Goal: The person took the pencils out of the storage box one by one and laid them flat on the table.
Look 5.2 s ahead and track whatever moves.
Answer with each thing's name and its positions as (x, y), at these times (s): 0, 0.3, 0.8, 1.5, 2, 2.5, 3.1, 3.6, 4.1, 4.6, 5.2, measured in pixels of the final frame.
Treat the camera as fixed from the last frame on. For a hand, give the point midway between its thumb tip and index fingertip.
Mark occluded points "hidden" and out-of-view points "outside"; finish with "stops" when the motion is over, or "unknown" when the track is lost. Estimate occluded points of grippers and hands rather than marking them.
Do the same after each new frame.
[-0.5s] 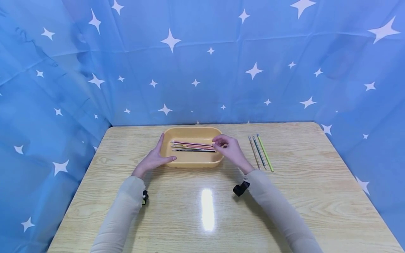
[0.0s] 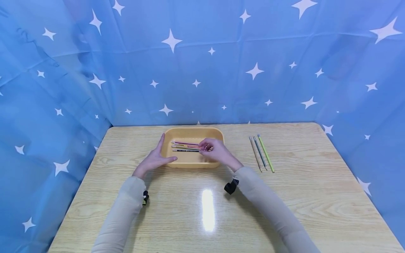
dark navy pencil: (194, 150) (194, 150) (195, 151) (194, 151) (193, 153) (193, 154) (191, 157) (192, 157) (191, 154) (190, 149) (199, 141)
right hand: (204, 150) (200, 153) (199, 154) (200, 153) (201, 154) (199, 154) (197, 154) (196, 157) (195, 155) (197, 152) (205, 143)

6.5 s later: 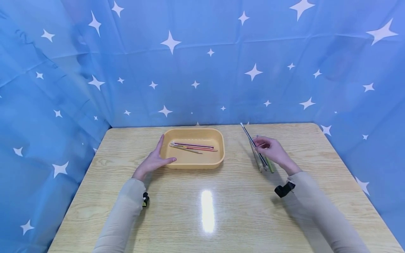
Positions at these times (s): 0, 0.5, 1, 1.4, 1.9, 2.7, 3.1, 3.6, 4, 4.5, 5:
dark navy pencil: (254, 144) (269, 151) (272, 153) stops
right hand: (259, 145) (274, 150) (277, 152) (276, 153) (276, 153) (238, 141) (216, 142) (207, 144) (198, 147) (194, 150) (193, 150)

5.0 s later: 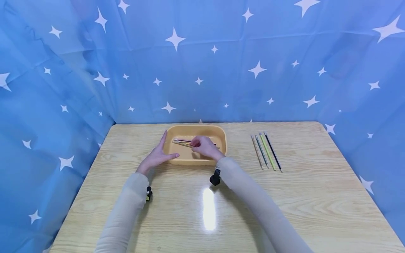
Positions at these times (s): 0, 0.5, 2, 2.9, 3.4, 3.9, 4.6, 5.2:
white patterned pencil: (189, 146) (189, 150) (191, 142) (213, 142) (224, 145) (237, 147) (260, 146) (275, 150)
right hand: (196, 147) (194, 151) (201, 146) (224, 147) (235, 150) (248, 152) (270, 151) (285, 153)

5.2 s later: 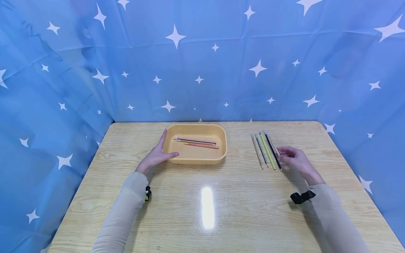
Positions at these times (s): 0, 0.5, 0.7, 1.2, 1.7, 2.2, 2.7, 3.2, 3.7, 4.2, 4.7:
right hand: (285, 153) (288, 155) (287, 155) (285, 156) (285, 156) (285, 156) (285, 153) (261, 145) (237, 138) (217, 140) (205, 145)

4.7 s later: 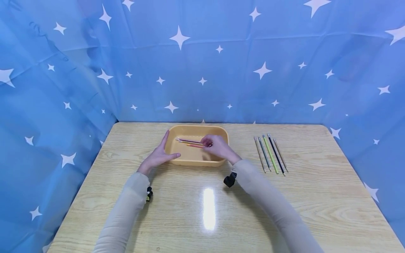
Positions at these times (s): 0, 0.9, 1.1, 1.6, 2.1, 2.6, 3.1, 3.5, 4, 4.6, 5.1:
pink pencil with yellow end: (204, 147) (203, 149) (202, 151) (202, 153) (202, 153) (203, 144) (212, 143) (224, 144) (240, 149) (266, 152) (282, 154)
right hand: (207, 146) (204, 148) (205, 148) (205, 148) (204, 151) (207, 143) (216, 142) (227, 143) (243, 147) (271, 146) (286, 149)

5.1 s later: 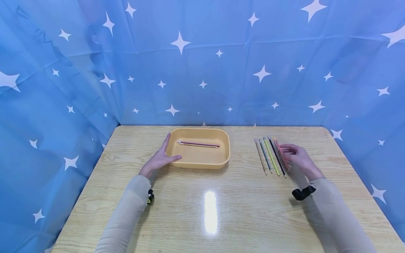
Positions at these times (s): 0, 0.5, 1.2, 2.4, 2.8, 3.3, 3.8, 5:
right hand: (287, 150) (291, 153) (291, 155) (286, 150) (268, 148) (248, 144) (228, 140) (201, 147)

